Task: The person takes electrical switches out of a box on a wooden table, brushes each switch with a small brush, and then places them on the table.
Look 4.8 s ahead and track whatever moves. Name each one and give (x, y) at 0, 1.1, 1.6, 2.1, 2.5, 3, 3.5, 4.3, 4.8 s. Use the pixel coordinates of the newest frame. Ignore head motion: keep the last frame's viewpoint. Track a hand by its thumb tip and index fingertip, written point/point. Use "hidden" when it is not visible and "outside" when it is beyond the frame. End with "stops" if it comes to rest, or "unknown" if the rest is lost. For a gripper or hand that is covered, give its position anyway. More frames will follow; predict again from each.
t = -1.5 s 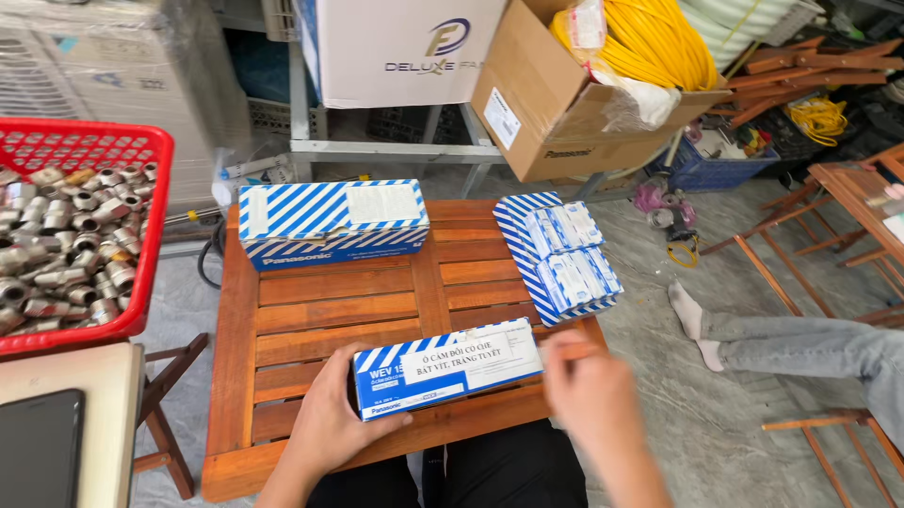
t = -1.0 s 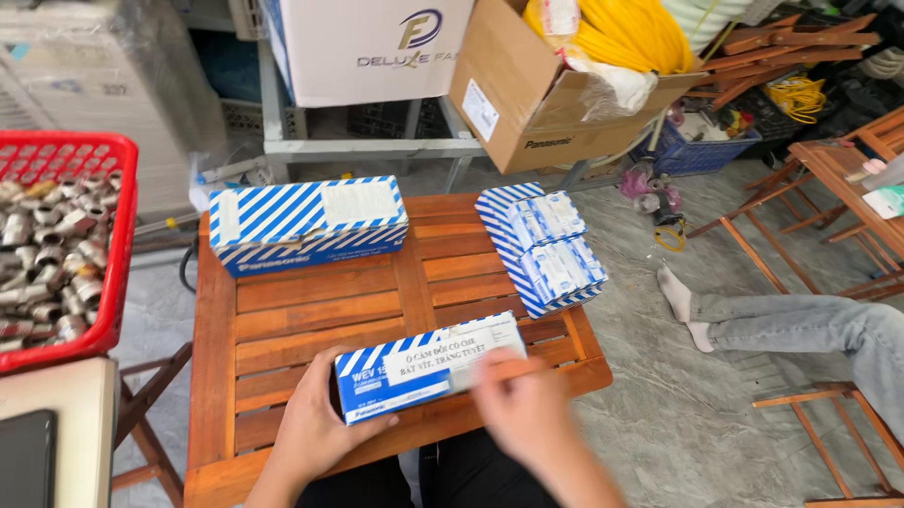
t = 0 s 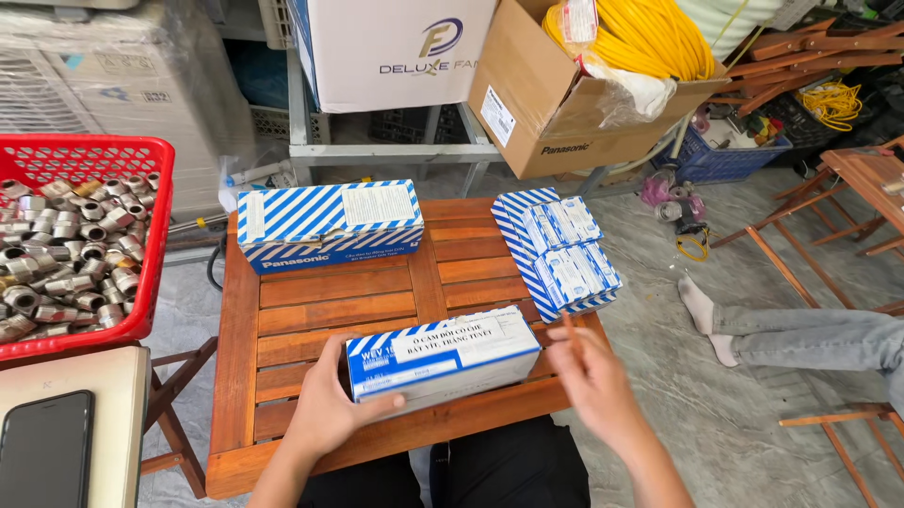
blue and white striped Panasonic box: (442, 363) (418, 372) (425, 383) (415, 377) (414, 376) (431, 373) stops
small orange-handled brush: (572, 339) (500, 341) (355, 339) (378, 368) (394, 373) (427, 331) (462, 318) (510, 329) (531, 336)
left hand: (404, 398)/(369, 350) (391, 420)/(352, 340) (391, 420)/(351, 356) stops
right hand: (552, 342)/(543, 332) (480, 338)/(477, 364) (342, 346)/(334, 346) (359, 387)/(364, 391) (376, 397)/(380, 400) (410, 341)/(407, 351) (446, 326)/(441, 330) (488, 342)/(485, 348) (512, 351)/(514, 368)

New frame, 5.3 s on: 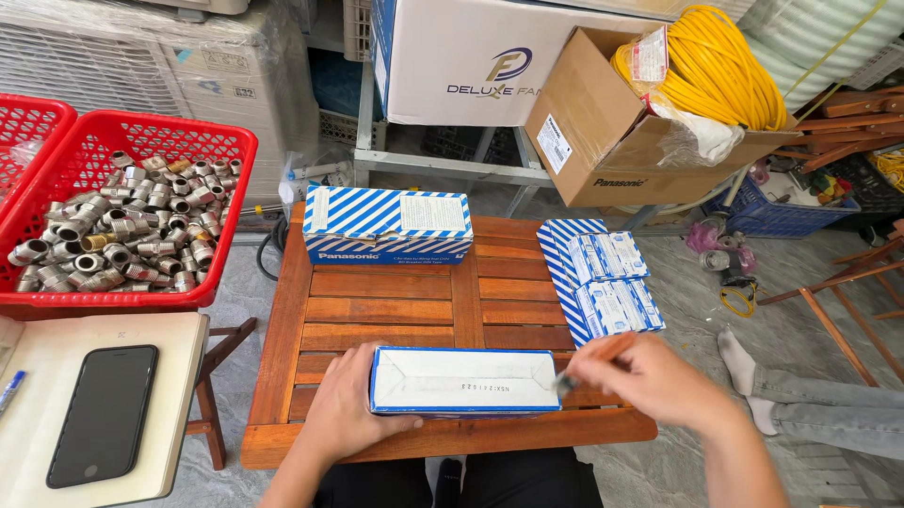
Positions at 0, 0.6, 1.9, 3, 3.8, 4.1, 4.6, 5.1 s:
blue and white striped Panasonic box: (465, 381) (484, 369) (470, 369) (465, 370) (456, 334) (462, 377) (462, 370) (459, 370)
small orange-handled brush: (593, 361) (398, 374) (452, 399) (578, 370) (544, 330) (555, 394) (422, 387) (400, 377)
left hand: (423, 422)/(389, 357) (417, 405)/(401, 361) (431, 413)/(392, 354) (425, 403)/(392, 360) (418, 369)/(390, 313) (416, 414)/(391, 349) (419, 410)/(387, 351) (417, 414)/(382, 352)
right hand: (576, 368)/(565, 381) (376, 374)/(370, 382) (438, 395)/(426, 386) (559, 365)/(559, 358) (510, 360)/(528, 341) (533, 421)/(564, 415) (402, 402)/(404, 400) (380, 398)/(384, 400)

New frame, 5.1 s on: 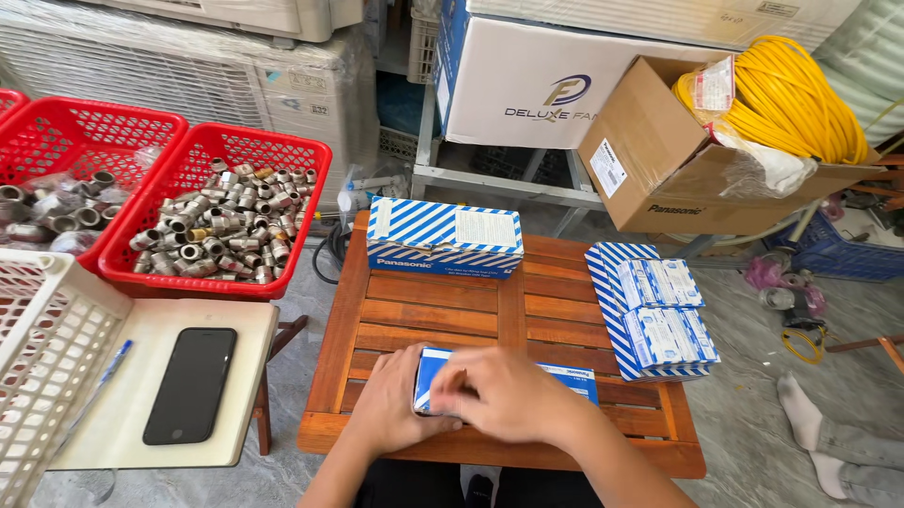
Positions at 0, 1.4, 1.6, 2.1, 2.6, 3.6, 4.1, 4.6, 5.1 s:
small orange-handled brush: (452, 382) (519, 339) (513, 392) (537, 355) (558, 362) (608, 364) (625, 393) (639, 387) (433, 376)
left hand: (460, 422)/(431, 359) (462, 424)/(433, 355) (461, 423)/(432, 353) (463, 422)/(433, 350) (463, 423)/(432, 352) (460, 421)/(437, 357) (460, 419)/(436, 362) (461, 422)/(435, 358) (437, 413)/(455, 377)
right hand: (433, 400)/(436, 403) (503, 344)/(497, 345) (496, 403)/(500, 415) (527, 354)/(518, 365) (537, 367)/(533, 375) (590, 367)/(582, 376) (607, 405)/(605, 419) (612, 390)/(635, 417) (411, 373)/(401, 365)

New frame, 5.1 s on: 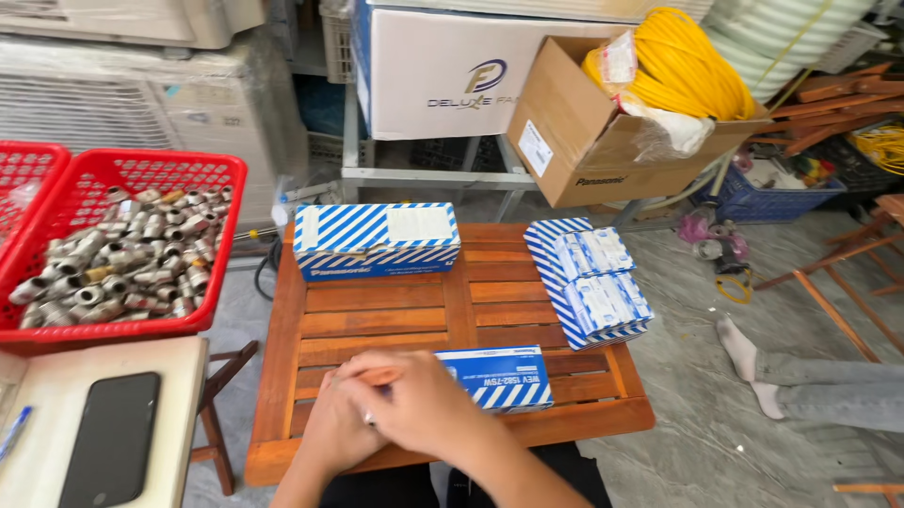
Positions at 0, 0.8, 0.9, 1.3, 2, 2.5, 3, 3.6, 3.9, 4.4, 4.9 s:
blue and white striped Panasonic box: (473, 380) (456, 380) (456, 378) (457, 384) (455, 383) (448, 381) (511, 353) (572, 351) stops
small orange-handled brush: (374, 380) (380, 405) (402, 401) (606, 386) (553, 415) (609, 409) (677, 415) (619, 288) (612, 300) (628, 304) (670, 346)
left hand: (395, 414)/(410, 375) (389, 406)/(376, 360) (402, 413)/(377, 359) (417, 423)/(385, 362) (418, 423)/(385, 360) (411, 424)/(378, 345) (522, 395)/(487, 301) (576, 398)/(557, 304) stops
right hand: (349, 381)/(340, 374) (354, 401)/(355, 400) (383, 397)/(380, 395) (586, 378)/(582, 380) (527, 402)/(522, 399) (592, 395)/(581, 415) (635, 420)/(632, 404) (595, 296)/(586, 286) (591, 311)/(579, 318) (608, 316)/(591, 322) (638, 372)/(634, 377)

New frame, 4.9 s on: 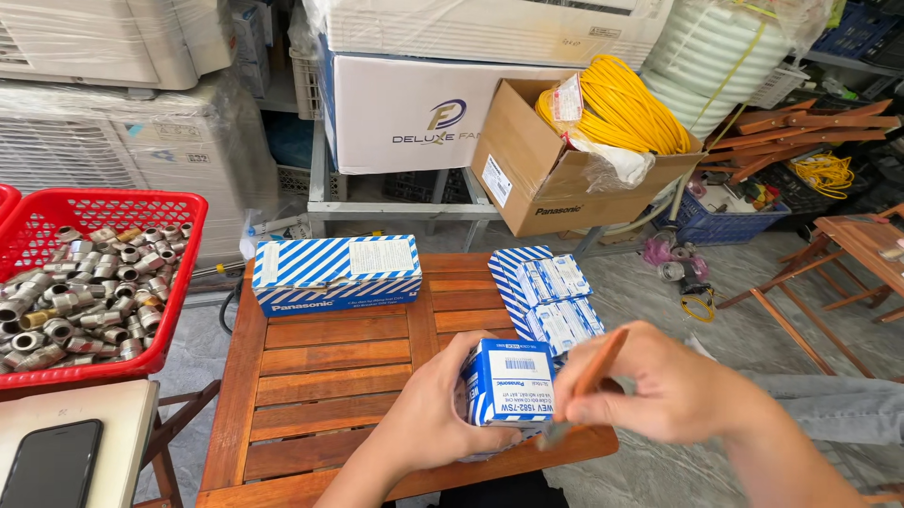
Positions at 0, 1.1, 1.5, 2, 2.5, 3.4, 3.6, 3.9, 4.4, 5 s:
blue and white striped Panasonic box: (510, 384) (516, 382) (518, 386) (519, 387) (518, 388) (376, 439) (380, 439) (385, 437) (430, 419) (431, 412)
small orange-handled brush: (588, 381) (586, 305) (577, 300) (594, 333) (634, 355) (468, 385) (461, 379) (479, 383) (476, 369) (515, 349)
left hand: (512, 435)/(494, 344) (523, 430)/(496, 340) (525, 434)/(505, 343) (523, 436)/(501, 347) (526, 434)/(504, 342) (330, 484)/(297, 399) (319, 497)/(281, 416) (328, 492)/(303, 424) (413, 487)/(389, 413) (449, 466)/(420, 378)
right hand: (558, 409)/(558, 413) (561, 311)/(559, 325) (556, 303)/(547, 318) (574, 332)/(574, 348) (608, 359)/(615, 377) (456, 471)/(454, 368) (449, 462)/(445, 383) (452, 458)/(451, 388) (448, 468)/(435, 357) (479, 362)/(479, 382)

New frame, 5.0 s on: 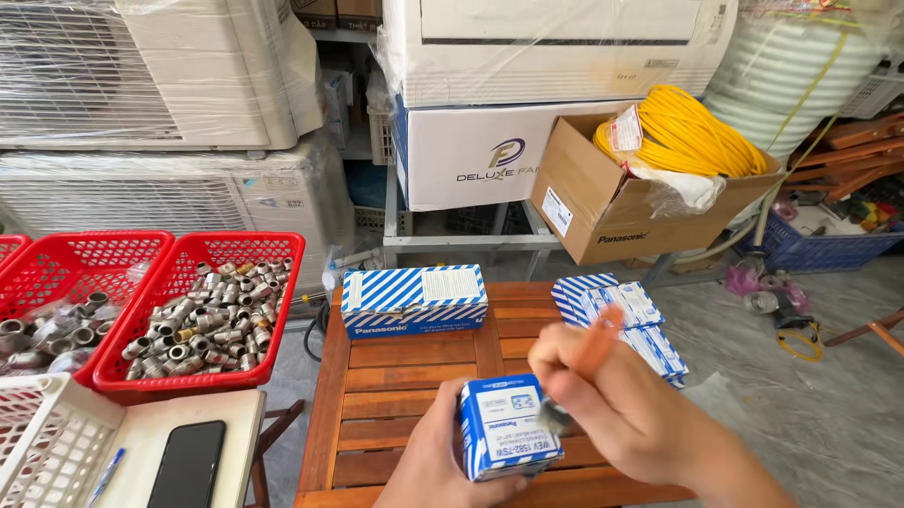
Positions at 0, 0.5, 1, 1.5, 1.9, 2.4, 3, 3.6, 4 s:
blue and white striped Panasonic box: (506, 426) (480, 427) (483, 428) (492, 424) stops
small orange-handled brush: (585, 363) (499, 402) (506, 406) (531, 417) (543, 402) (556, 361) (538, 331) (546, 334) (559, 348)
left hand: (525, 478)/(494, 394) (511, 475)/(479, 398) (510, 474)/(478, 396) (506, 473)/(479, 391) (515, 473)/(481, 389) (512, 473)/(478, 388) (512, 478)/(480, 391) (507, 477)/(479, 389) (504, 482)/(474, 387)
right hand: (552, 371)/(551, 394) (468, 453)/(470, 453) (471, 436)/(477, 450) (506, 464)/(499, 470) (520, 443)/(512, 450) (529, 387)/(527, 403) (513, 349)/(525, 369) (513, 351)/(525, 369) (533, 362)/(548, 379)

